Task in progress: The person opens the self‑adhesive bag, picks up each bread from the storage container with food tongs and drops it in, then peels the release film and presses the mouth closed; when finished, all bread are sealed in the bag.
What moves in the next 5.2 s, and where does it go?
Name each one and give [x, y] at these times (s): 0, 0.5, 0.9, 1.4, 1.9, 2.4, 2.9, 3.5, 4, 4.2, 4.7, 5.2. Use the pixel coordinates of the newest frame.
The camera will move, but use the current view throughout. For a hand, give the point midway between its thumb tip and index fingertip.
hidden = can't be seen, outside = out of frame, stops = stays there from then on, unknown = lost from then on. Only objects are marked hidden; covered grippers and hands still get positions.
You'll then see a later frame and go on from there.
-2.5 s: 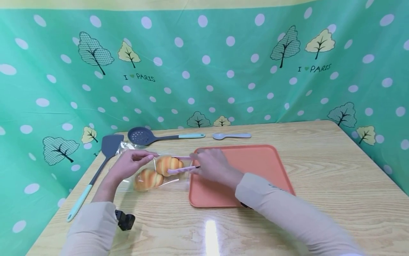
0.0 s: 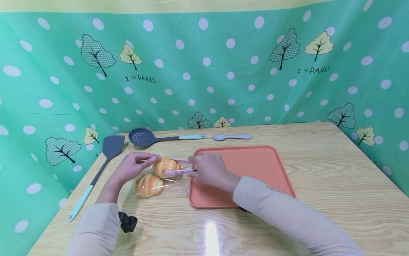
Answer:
pink food tongs: [187, 166] [183, 167] [182, 164] [180, 164] [177, 165] [180, 166] [195, 163] [233, 152] [272, 151] [287, 152] [309, 163] [315, 171]
right hand: [185, 170] [181, 170] [178, 169] [178, 169] [179, 173] [180, 170] [191, 165] [225, 155] [267, 155] [280, 157] [305, 167] [312, 176]

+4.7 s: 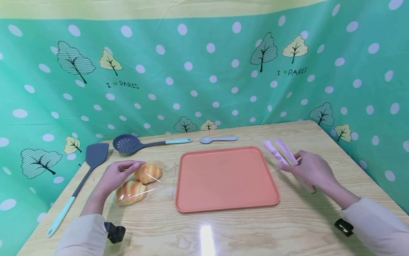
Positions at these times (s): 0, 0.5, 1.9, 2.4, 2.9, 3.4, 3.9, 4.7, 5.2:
pink food tongs: [289, 161] [296, 169] [289, 168] [289, 169] stops
right hand: [286, 166] [293, 174] [290, 164] [258, 157] [218, 166] [186, 176] [163, 187] [161, 195] [155, 196]

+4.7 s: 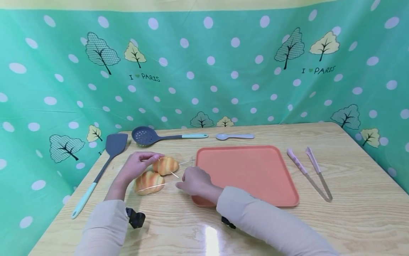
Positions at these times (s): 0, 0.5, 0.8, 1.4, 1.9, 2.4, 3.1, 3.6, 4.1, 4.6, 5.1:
clear self-adhesive bag: [157, 175] [157, 175] [157, 176] [159, 175] [163, 176] [167, 176] [164, 175] [159, 172] [157, 167] [159, 156] [164, 150]
striped bread roll: [166, 166] [166, 166] [166, 166] [166, 166] [166, 166] [166, 166] [168, 166] [161, 162] [155, 155] [150, 149] [155, 149]
striped bread roll: [150, 183] [150, 183] [150, 183] [150, 183] [150, 183] [150, 183] [163, 182] [158, 182] [163, 178] [169, 166] [178, 155]
left hand: [157, 157] [157, 157] [158, 158] [173, 148] [180, 154] [182, 162] [177, 157] [168, 148] [157, 137] [139, 126] [135, 128]
right hand: [179, 189] [174, 189] [172, 193] [173, 198] [173, 199] [174, 198] [173, 193] [173, 187] [175, 175] [180, 154] [181, 137]

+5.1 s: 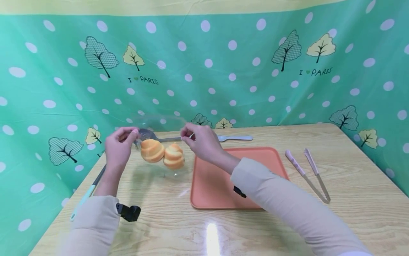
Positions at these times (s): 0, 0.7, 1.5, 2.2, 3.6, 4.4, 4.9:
striped bread roll: [152, 151] [154, 157] [154, 161] [154, 156] [151, 162] [149, 164] [153, 165]
striped bread roll: [173, 156] [174, 163] stops
left hand: [133, 130] [140, 133] [131, 137] [133, 129] [123, 138] [125, 139] [128, 138]
right hand: [179, 139] [179, 144] [186, 132] [182, 135] [186, 135] [182, 138] [188, 138]

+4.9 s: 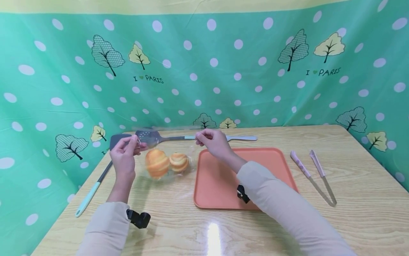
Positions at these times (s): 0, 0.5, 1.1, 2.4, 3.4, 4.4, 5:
clear self-adhesive bag: [167, 156] [169, 154] [177, 156] [180, 155] [180, 155] [180, 158] [182, 159]
striped bread roll: [157, 164] [161, 163] [169, 164] [172, 164] [172, 164] [173, 168] [176, 169]
striped bread roll: [179, 163] [181, 163] [186, 163] [190, 163] stops
left hand: [133, 137] [141, 133] [158, 132] [168, 133] [169, 134] [173, 136] [176, 135]
right hand: [192, 137] [186, 123] [163, 127] [169, 127] [170, 127] [173, 133] [181, 127]

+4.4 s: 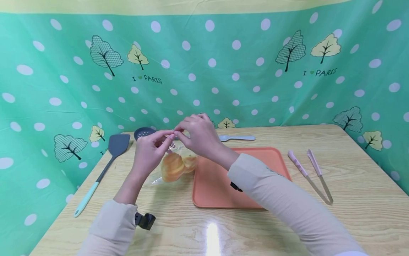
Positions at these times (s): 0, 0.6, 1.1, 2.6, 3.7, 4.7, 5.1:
clear self-adhesive bag: [179, 157] [181, 158] [179, 157] [172, 153] stops
striped bread roll: [172, 167] [175, 168] [173, 167] [160, 164] stops
striped bread roll: [189, 164] [191, 163] [189, 164] [181, 165] stops
thin clear release film strip: hidden [180, 135] [179, 130] [202, 122] [233, 122] [259, 117] [252, 123]
left hand: [172, 135] [175, 135] [166, 132] [138, 131] stops
right hand: [172, 133] [180, 126] [184, 122] [220, 118] [258, 115] [284, 109] [276, 118]

